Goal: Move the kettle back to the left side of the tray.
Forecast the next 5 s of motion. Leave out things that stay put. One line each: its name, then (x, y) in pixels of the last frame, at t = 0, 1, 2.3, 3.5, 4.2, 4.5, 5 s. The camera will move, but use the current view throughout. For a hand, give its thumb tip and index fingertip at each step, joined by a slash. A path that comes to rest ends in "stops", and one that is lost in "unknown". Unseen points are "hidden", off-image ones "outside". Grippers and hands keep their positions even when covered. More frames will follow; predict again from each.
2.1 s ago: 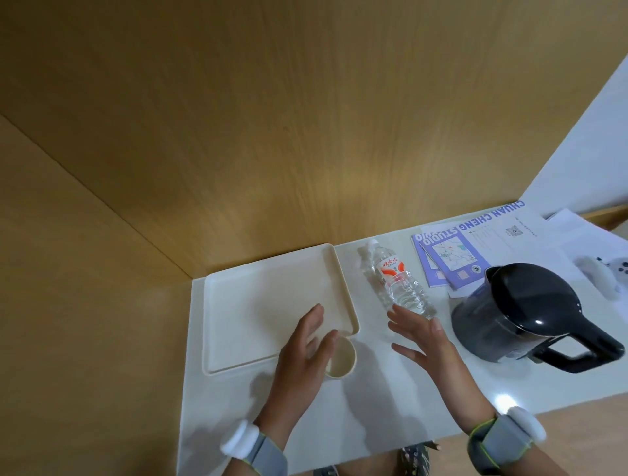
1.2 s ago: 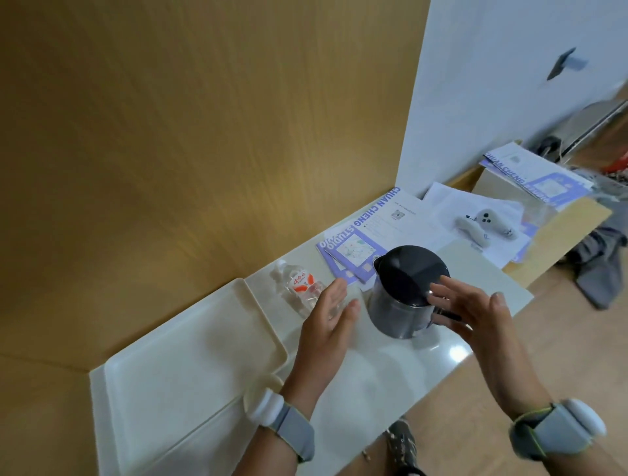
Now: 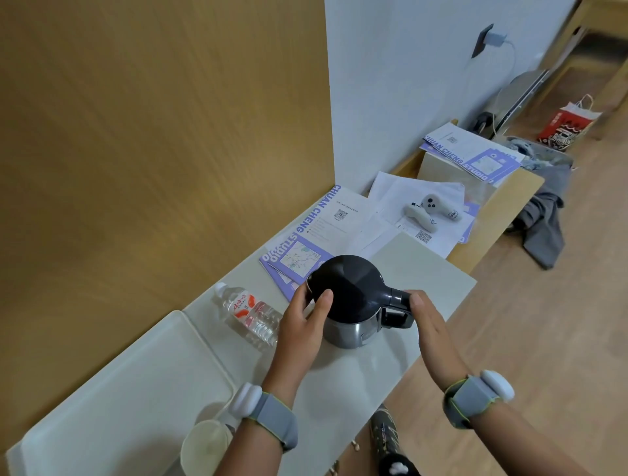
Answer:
black and steel electric kettle: (348, 299) (325, 277) (98, 381) outside outside outside outside
left hand: (329, 290)/(327, 277) (304, 270)/(302, 252) (59, 398)/(50, 376) outside outside outside outside
right hand: (411, 296)/(391, 305) (393, 253)/(376, 267) (158, 308)/(165, 331) (45, 372)/(52, 392) (24, 380)/(35, 397) (24, 384)/(36, 398) (24, 386)/(40, 400)

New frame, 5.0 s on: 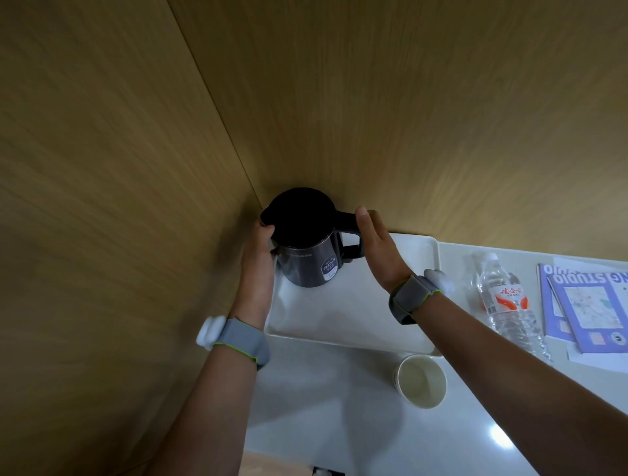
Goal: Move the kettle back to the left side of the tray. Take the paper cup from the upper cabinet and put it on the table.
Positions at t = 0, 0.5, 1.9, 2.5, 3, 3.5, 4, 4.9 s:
black and steel electric kettle: (306, 237) (305, 238) (303, 280) stops
left hand: (271, 228)/(281, 217) (252, 205)/(260, 207) (388, 246)/(415, 224) (455, 377)/(484, 330) outside unknown
right hand: (360, 210)/(351, 226) (375, 213)/(362, 215) (564, 318)/(522, 282) (623, 409)/(577, 367) outside unknown

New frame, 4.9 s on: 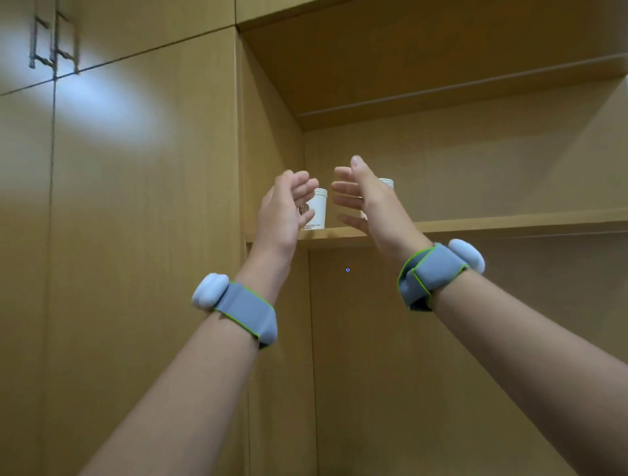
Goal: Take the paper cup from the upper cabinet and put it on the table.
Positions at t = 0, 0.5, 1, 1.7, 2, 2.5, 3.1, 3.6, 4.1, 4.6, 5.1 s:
stack of white paper cups: (315, 209) (315, 209) (307, 209) (294, 195) (295, 209) (320, 302) (353, 444) outside outside outside outside
left hand: (287, 175)/(311, 177) (281, 153)/(299, 184) (287, 168)/(292, 193) (266, 153)/(283, 173) (256, 168)/(279, 182) (263, 264)/(292, 264) (313, 418)/(333, 409) outside outside outside outside
right hand: (353, 160)/(331, 172) (325, 147)/(330, 179) (310, 162)/(319, 199) (326, 143)/(308, 185) (342, 156)/(313, 195) (391, 252)/(342, 276) (415, 416)/(375, 413) outside outside outside outside

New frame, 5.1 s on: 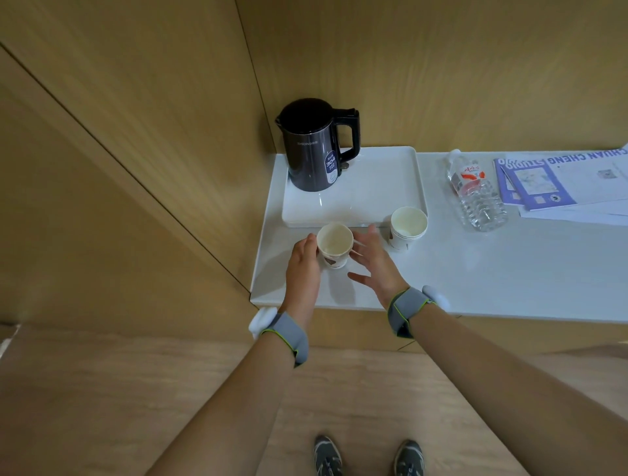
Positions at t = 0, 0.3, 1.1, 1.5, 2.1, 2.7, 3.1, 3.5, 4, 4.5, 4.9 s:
left hand: (315, 234)/(321, 237) (315, 236)/(319, 238) (281, 155)/(305, 152) outside unknown
right hand: (369, 227)/(344, 231) (370, 228)/(348, 233) (422, 143)/(374, 157) outside unknown

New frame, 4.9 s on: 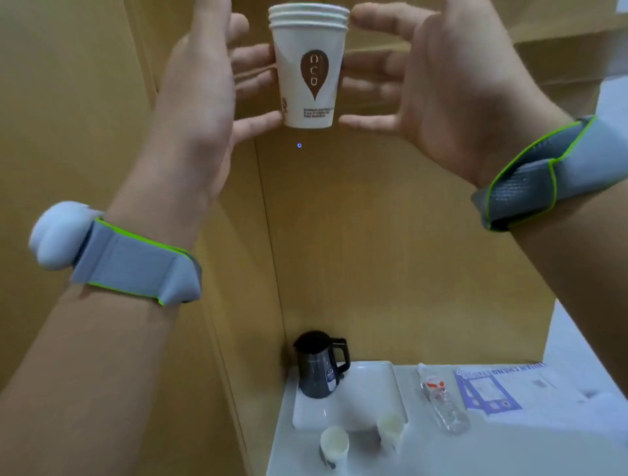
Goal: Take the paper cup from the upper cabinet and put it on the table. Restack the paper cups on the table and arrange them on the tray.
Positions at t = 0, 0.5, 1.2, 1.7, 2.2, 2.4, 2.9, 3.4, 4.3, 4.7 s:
stack of white paper cups: (309, 66) (336, 249) (382, 380) (425, 422) (448, 428) (445, 436) (438, 444) (439, 445) (440, 446) (435, 441)
left hand: (210, 1)/(249, 24) (289, 212)/(302, 212) (359, 355)/(366, 350) (410, 401)/(412, 395) (435, 410)/(423, 412) (434, 418)/(422, 421) (426, 428)/(415, 432) (423, 432)/(414, 436) (438, 445)/(415, 422) (445, 440)/(414, 418)
right hand: outside/(354, 20) (414, 201)/(368, 216) (429, 359)/(405, 357) (465, 406)/(444, 402) (480, 412)/(463, 414) (476, 421)/(459, 423) (467, 432)/(454, 435) (473, 436)/(459, 438) (454, 474)/(451, 444) (438, 453)/(436, 430)

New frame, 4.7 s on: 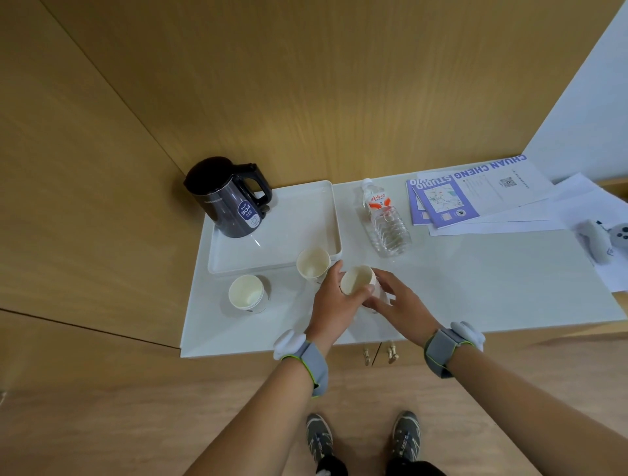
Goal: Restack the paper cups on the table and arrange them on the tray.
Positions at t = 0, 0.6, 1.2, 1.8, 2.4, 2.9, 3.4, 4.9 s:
stack of white paper cups: (361, 286) (371, 298) (385, 301) (396, 305) (381, 286) (377, 287) (379, 290) (360, 298)
single white paper cup: hidden hidden (374, 297) (353, 277) (303, 247) (311, 253) (319, 260) (315, 262)
left hand: (372, 286)/(342, 260) (375, 298)/(347, 274) (373, 302)/(372, 306) (330, 270)/(334, 273) (293, 251)/(292, 246) (311, 266)/(309, 261) (317, 277)/(317, 264) (370, 305)/(339, 272)
right hand: (363, 298)/(366, 271) (361, 314)/(369, 280) (365, 320)/(375, 286) (380, 317)/(395, 285) (370, 302)/(388, 270) (368, 307)/(385, 272) (371, 312)/(389, 271) (367, 312)/(367, 285)

